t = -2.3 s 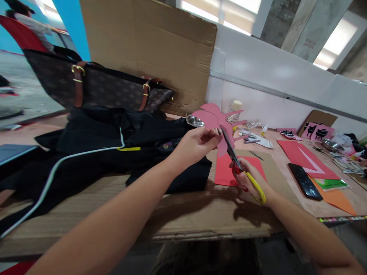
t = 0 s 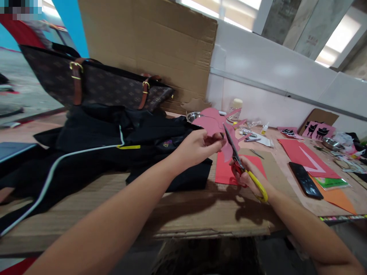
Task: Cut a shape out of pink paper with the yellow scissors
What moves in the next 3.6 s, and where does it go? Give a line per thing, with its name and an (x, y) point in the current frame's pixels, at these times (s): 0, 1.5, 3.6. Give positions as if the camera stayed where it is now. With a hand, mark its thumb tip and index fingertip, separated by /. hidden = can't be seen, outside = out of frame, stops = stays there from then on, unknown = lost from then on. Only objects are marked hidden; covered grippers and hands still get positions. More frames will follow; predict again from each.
left hand: (226, 143)/(216, 149) (216, 128)/(215, 138) (215, 129)/(215, 140)

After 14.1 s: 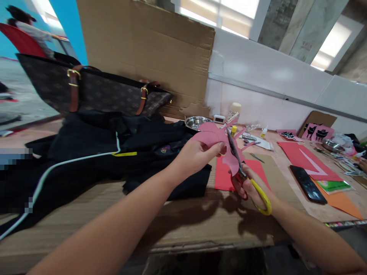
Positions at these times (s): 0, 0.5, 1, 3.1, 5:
left hand: (225, 144)/(224, 155) (224, 145)/(222, 156) (225, 143)/(222, 154) (225, 142)/(219, 150) (224, 142)/(221, 144)

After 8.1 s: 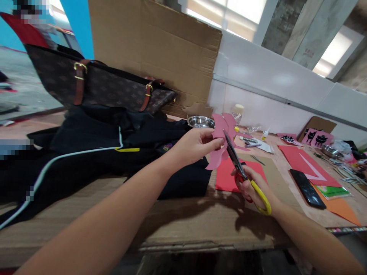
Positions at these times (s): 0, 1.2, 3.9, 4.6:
pink paper cutout: (222, 136) (226, 138) (228, 143) (228, 144)
left hand: (226, 142)/(223, 148) (227, 142)/(221, 150) (230, 148)/(224, 155) (230, 148)/(225, 155)
right hand: (239, 180)/(232, 177) (242, 182)/(231, 175) (243, 184)/(233, 176) (245, 185)/(233, 176)

